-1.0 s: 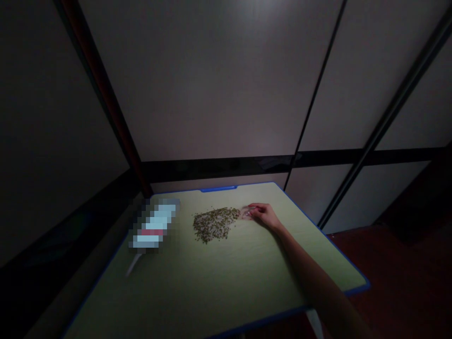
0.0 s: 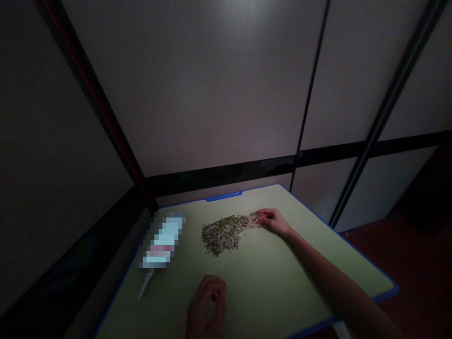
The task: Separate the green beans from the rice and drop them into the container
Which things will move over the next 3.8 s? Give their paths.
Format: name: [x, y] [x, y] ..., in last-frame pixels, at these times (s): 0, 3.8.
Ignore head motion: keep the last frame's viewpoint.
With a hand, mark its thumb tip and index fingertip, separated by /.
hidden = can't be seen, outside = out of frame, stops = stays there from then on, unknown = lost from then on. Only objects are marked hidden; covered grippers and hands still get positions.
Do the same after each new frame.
left hand: [220, 285]/[224, 296] [203, 241]/[197, 256]

